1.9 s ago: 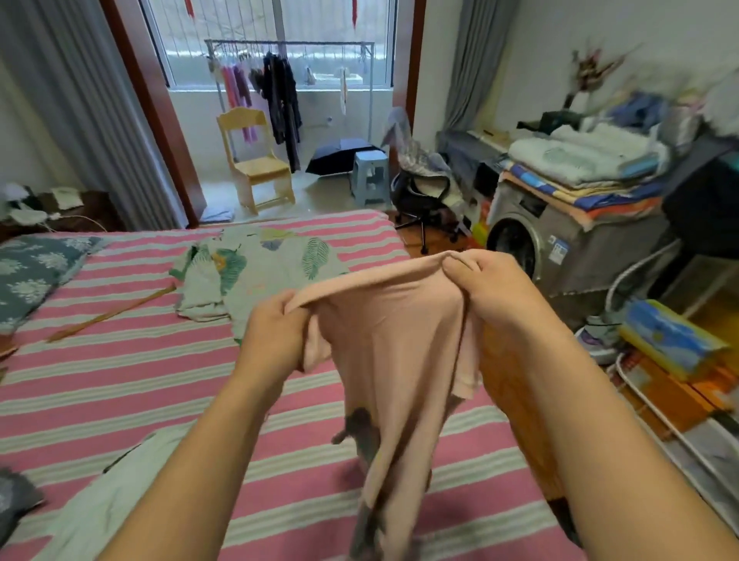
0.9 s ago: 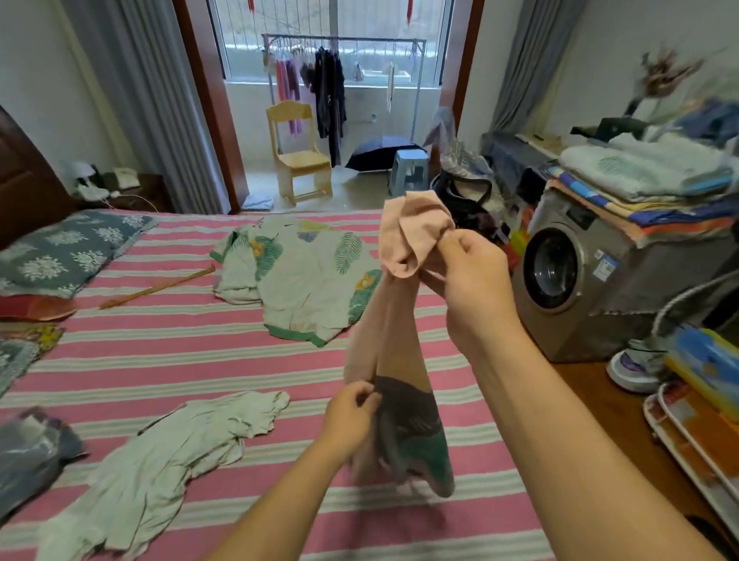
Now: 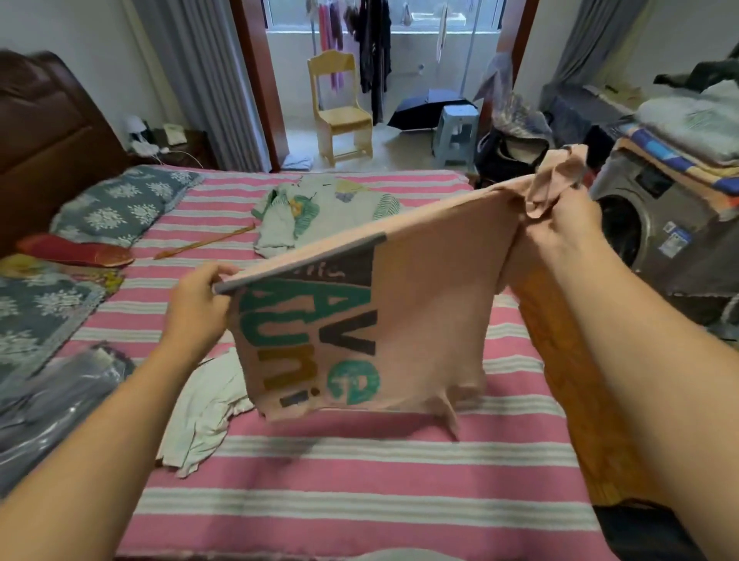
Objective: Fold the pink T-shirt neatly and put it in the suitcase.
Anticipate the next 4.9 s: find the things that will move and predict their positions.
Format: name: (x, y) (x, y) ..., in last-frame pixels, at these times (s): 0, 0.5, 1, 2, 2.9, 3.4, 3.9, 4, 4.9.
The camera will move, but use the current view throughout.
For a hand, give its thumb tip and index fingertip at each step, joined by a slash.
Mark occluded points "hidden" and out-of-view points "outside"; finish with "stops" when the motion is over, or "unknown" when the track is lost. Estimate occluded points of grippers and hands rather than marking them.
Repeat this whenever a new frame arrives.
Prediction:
pink T-shirt with letter print: (398, 307) (406, 409) (422, 425) (438, 372) (424, 347) (424, 416) (433, 399) (430, 405) (438, 404)
left hand: (230, 292)/(239, 281) (308, 482)/(326, 469) (380, 490)/(397, 485) (333, 377)/(343, 377) (324, 384)/(302, 390) (465, 351)/(466, 326) (466, 327)/(461, 328) (463, 331)/(458, 335) (459, 335)/(433, 331)
right hand: (543, 191)/(556, 180) (535, 437)/(525, 434) (394, 514)/(391, 482) (536, 264)/(515, 274) (594, 365)/(579, 373) (457, 336)/(455, 344) (447, 346)/(447, 330) (445, 344)/(444, 328) (457, 286)/(450, 301)

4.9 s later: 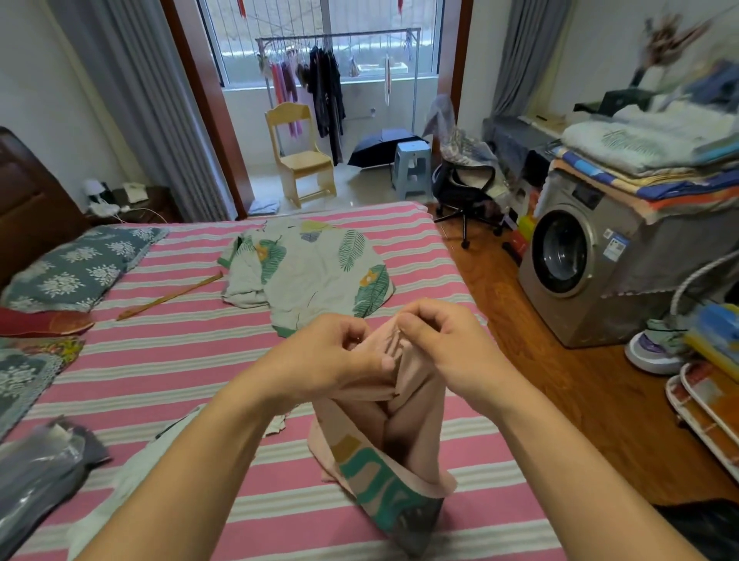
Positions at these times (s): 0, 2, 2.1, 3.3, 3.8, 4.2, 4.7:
pink T-shirt with letter print: (390, 434) hidden (383, 509) (388, 387) (386, 434) (382, 447) (377, 430)

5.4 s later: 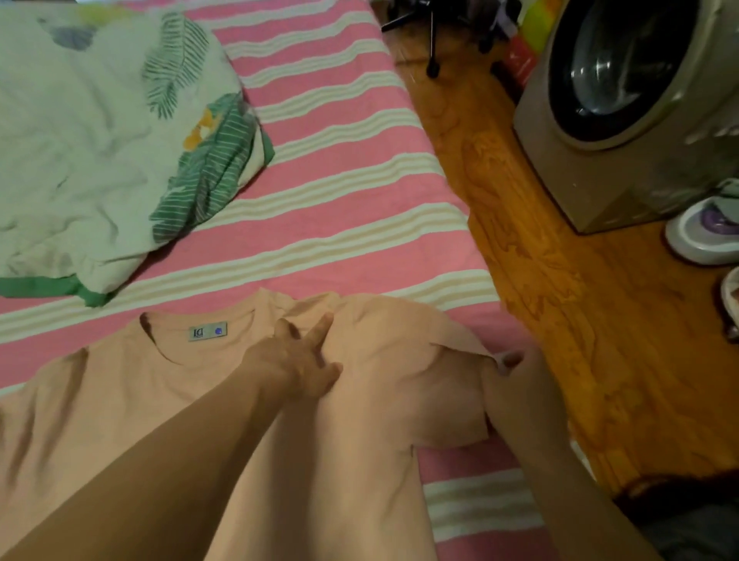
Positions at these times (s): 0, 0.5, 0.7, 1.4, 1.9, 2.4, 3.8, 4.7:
pink T-shirt with letter print: (266, 486) (267, 474) (269, 469) (267, 469) (264, 474) (263, 481) outside outside
left hand: (341, 360)/(326, 311) (340, 367)/(322, 350) (333, 362)/(325, 311) (330, 362)/(324, 348) (340, 359)/(326, 334) (336, 363)/(323, 316) (259, 422)/(280, 367) (30, 490)/(71, 413)
right hand: (483, 354)/(502, 354) (511, 317)/(512, 337) (475, 319)/(490, 322) (500, 303)/(509, 310) (470, 415)/(482, 432) (473, 372)/(511, 382) outside outside

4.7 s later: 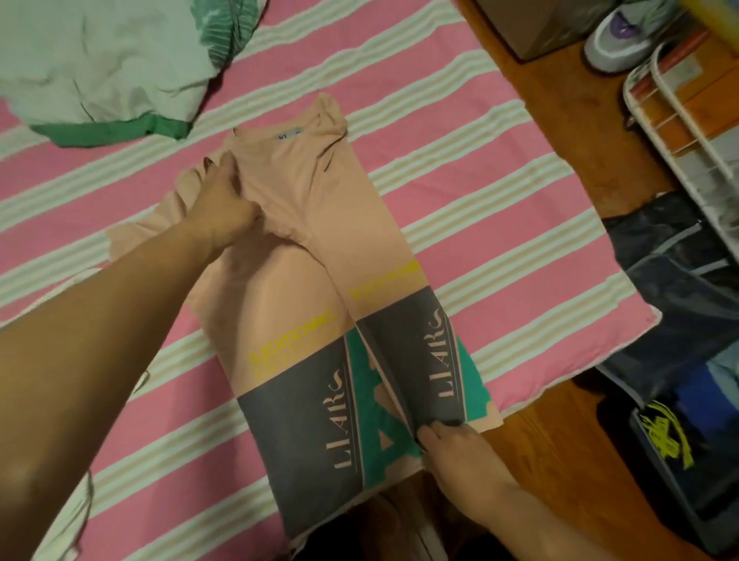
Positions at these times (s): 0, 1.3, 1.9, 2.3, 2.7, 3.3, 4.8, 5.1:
pink T-shirt with letter print: (323, 301) (286, 243) (296, 246) (306, 279) (319, 292) (330, 310) (309, 309) (284, 313)
left hand: (255, 215)/(251, 174) (268, 137)/(260, 127) (312, 131)/(313, 120) (332, 188)/(327, 163) (372, 409)/(376, 421) (419, 425)/(424, 443) (225, 370)/(208, 371) (224, 373)/(207, 371)
right hand: (432, 466)/(419, 453) (341, 181)/(347, 212) (365, 198)/(369, 193) (377, 243)/(376, 220) (481, 392)/(487, 390) (444, 456)/(433, 393) (197, 282)/(200, 261) (158, 280)/(144, 264)

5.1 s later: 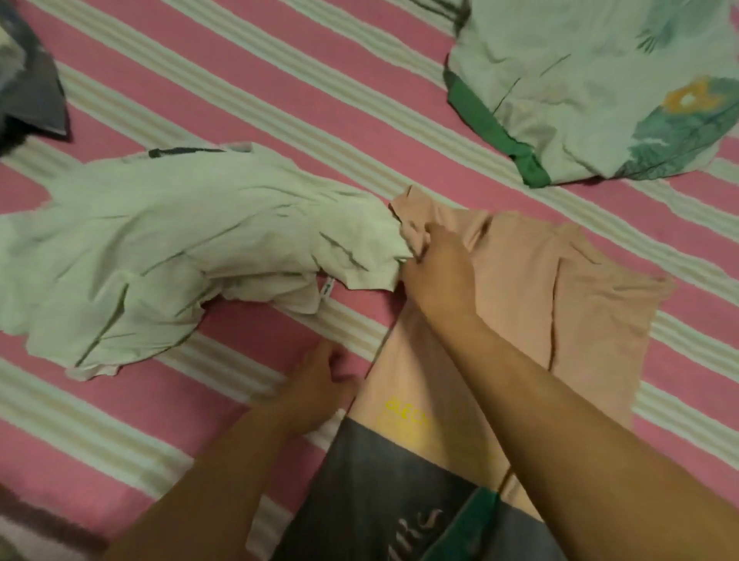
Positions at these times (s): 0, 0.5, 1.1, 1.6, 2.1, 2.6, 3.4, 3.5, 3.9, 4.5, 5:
pink T-shirt with letter print: (473, 411) (496, 416) (511, 416) (585, 460) (585, 471) (563, 463) (548, 460) (544, 461) (567, 468) (582, 473) (535, 455)
left hand: (361, 381)/(348, 358) (372, 379)/(351, 362) (404, 379)/(386, 352) (587, 312)/(568, 298) (569, 367)/(575, 372) (572, 437)/(555, 406) (549, 434)/(544, 407) (541, 416)/(541, 401) (577, 321)/(580, 323) (642, 285)/(632, 293) (409, 499)/(413, 454)
right hand: (417, 263)/(421, 239) (521, 327)/(567, 313) (573, 244)/(575, 251) (570, 250)/(552, 263) (634, 285)/(562, 330) (601, 415)/(574, 413) (546, 449)/(578, 453) (546, 451)/(577, 461) (560, 451)/(547, 437) (593, 436)/(596, 435) (626, 390)/(617, 386)

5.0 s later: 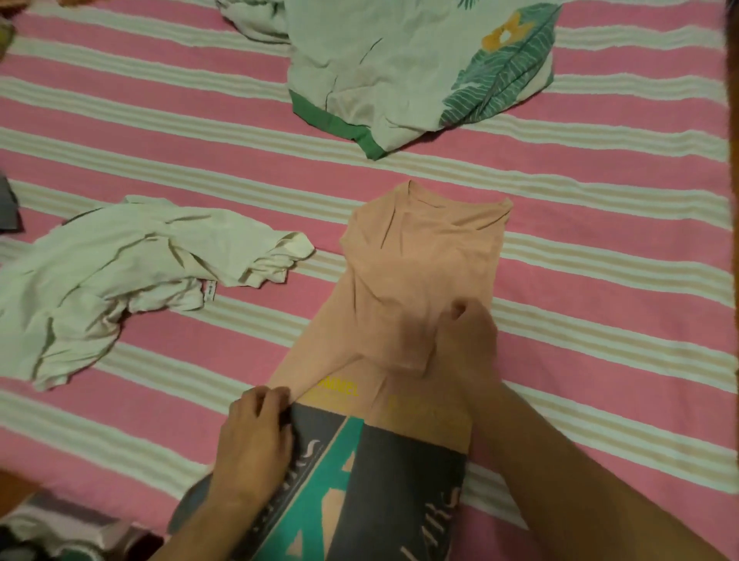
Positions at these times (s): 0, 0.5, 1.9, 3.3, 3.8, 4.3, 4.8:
pink T-shirt with letter print: (381, 382) (361, 380) (422, 352) (419, 371) (416, 375) (417, 370) (423, 376)
left hand: (281, 436)/(283, 402) (217, 479)/(209, 451) outside outside outside outside (410, 305)/(407, 290)
right hand: (452, 310)/(450, 309) (432, 284)/(431, 290) (556, 335)/(534, 302) outside outside outside (556, 302)/(557, 320)

